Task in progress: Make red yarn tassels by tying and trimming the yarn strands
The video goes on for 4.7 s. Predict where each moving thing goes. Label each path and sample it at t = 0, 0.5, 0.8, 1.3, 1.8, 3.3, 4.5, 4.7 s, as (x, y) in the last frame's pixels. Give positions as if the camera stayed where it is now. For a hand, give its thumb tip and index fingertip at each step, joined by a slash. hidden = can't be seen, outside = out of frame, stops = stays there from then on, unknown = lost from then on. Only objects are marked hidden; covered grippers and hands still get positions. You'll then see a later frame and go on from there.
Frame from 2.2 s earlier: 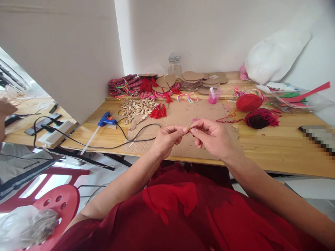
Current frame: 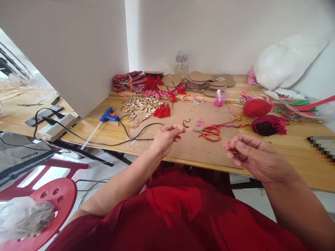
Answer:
small red yarn tassel: (179, 135) (181, 130) (183, 129) (181, 126) (197, 122) (193, 123) (186, 113) (188, 113)
thin gold thread: (207, 136) (230, 125) (233, 124) (223, 120) (211, 119) (196, 121) (200, 131) (200, 130)
left hand: (187, 127)/(184, 129) (186, 126)/(184, 128) (189, 124)/(186, 127) (186, 121)/(183, 124) (206, 115)/(203, 119) (201, 115)/(200, 118) (192, 105)/(189, 109) (192, 104)/(190, 108)
right hand: (235, 143)/(233, 148) (316, 118)/(293, 120) unknown

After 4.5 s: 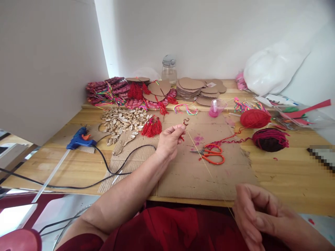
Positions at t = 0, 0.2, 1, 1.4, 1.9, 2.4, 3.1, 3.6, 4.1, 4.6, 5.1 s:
small red yarn tassel: (182, 135) (185, 136) (187, 134) (190, 141) (193, 145) (193, 145) (196, 143) (194, 141) (191, 140) (187, 138) (187, 138)
thin gold thread: (205, 165) (204, 160) (201, 167) (202, 144) (197, 139) (197, 139) (201, 134) (204, 135) (202, 135) (195, 135) (194, 135)
left hand: (189, 126)/(185, 129) (190, 125)/(187, 128) (191, 126)/(188, 130) (197, 133)/(193, 136) (200, 138)/(197, 142) (200, 140)/(197, 143) (201, 140)/(198, 141) (205, 144)/(196, 138) (196, 139)/(196, 139) (191, 137)/(194, 136) (188, 136)/(193, 135)
right hand: (249, 213)/(253, 216) (239, 210)/(245, 214) (207, 198)/(211, 202) (213, 151)/(209, 150) (198, 134)/(199, 137) (199, 135)/(199, 138) (203, 125)/(206, 129) (206, 123)/(208, 128) (205, 124)/(208, 129) (196, 136)/(196, 134) (195, 136)/(198, 136)

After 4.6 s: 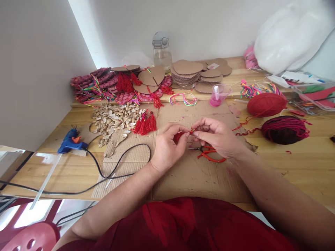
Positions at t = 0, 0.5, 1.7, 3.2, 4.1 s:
thin gold thread: (191, 131) (189, 132) (184, 130) (181, 130) (181, 129)
left hand: (186, 133)/(189, 132) (183, 133)/(188, 131) (184, 127)/(182, 129) (186, 129)/(184, 130) (187, 138)/(185, 126)
right hand: (191, 133)/(193, 130) (191, 132)/(194, 132) (191, 136)/(186, 131) (189, 135)/(190, 136) (190, 136)/(188, 136)

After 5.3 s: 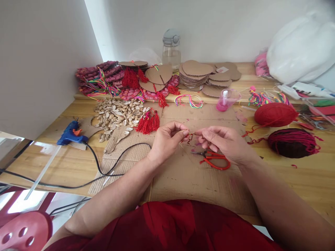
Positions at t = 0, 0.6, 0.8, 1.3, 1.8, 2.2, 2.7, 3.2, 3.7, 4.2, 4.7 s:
small red yarn tassel: (186, 137) (187, 138) (186, 138) (188, 140) (189, 141) (191, 141) (190, 143) (191, 143) (191, 146) (190, 144) (194, 140)
thin gold thread: (192, 134) (195, 134) (193, 131) (194, 136) (197, 135) (195, 134) (194, 141) (195, 141) (194, 144) (194, 142) (197, 134)
left hand: (191, 130)/(187, 132) (192, 131)/(189, 133) (192, 131)/(189, 133) (192, 134)/(189, 134) (194, 133)/(191, 135) (196, 132)/(191, 136) (194, 131)/(190, 137) (187, 125)/(186, 139) (187, 124)/(185, 138) (186, 125)/(182, 140) (197, 134)/(196, 134)
right hand: (202, 132)/(197, 135) (201, 130)/(200, 131) (201, 131)/(197, 131) (198, 137)/(195, 139) (204, 129)/(202, 132) (204, 130)/(204, 133) (200, 133)/(201, 140) (199, 132)/(199, 139) (196, 135)/(199, 141) (196, 135)/(201, 142) (207, 126)/(206, 131)

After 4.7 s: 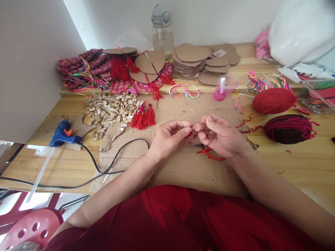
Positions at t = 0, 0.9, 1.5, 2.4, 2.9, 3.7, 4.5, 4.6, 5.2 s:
small red yarn tassel: (191, 133) (188, 141) (186, 145) (193, 141) (194, 146) (188, 147) (195, 136) (201, 129) (196, 149)
thin gold thread: (193, 128) (192, 134) (192, 132) (199, 136) (200, 139) (194, 137) (200, 128) (200, 123) (195, 173)
left hand: (193, 128)/(192, 127) (192, 134)/(192, 138) (194, 131)/(189, 137) (194, 137)/(195, 142) (193, 138)/(192, 145) (196, 137)/(199, 136) (193, 130)/(194, 130) (183, 120)/(187, 124) (179, 139)/(181, 135)
right hand: (204, 118)/(203, 123) (196, 122)/(190, 125) (195, 125)/(193, 127) (200, 121)/(203, 126) (200, 122)/(206, 126) (201, 122)/(200, 127) (210, 114)/(209, 121) (219, 110)/(216, 116) (215, 124)/(211, 127)

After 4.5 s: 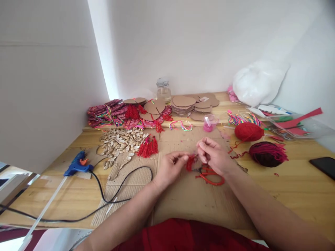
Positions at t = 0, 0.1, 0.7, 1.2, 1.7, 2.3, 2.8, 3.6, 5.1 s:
small red yarn tassel: (191, 162) (193, 156) (191, 172) (194, 173) (198, 171) (193, 169) (183, 177) (184, 207) (185, 166)
thin gold thread: (193, 155) (192, 151) (192, 194) (196, 211) (196, 219) (191, 207) (188, 217) (188, 225) (183, 186)
left hand: (188, 157)/(189, 157) (179, 149)/(183, 152) (176, 162)/(178, 160) (198, 164)/(195, 165) (198, 167)/(196, 173) (193, 162)/(192, 170) (185, 175)/(182, 169) (191, 200)/(186, 180) (181, 150)/(185, 151)
right hand: (198, 144)/(199, 149) (203, 141)/(204, 145) (200, 151)/(200, 154) (202, 151)/(200, 153) (198, 155)/(197, 156) (197, 151)/(196, 154) (189, 163)/(184, 165) (185, 189)/(189, 194) (181, 152)/(185, 155)

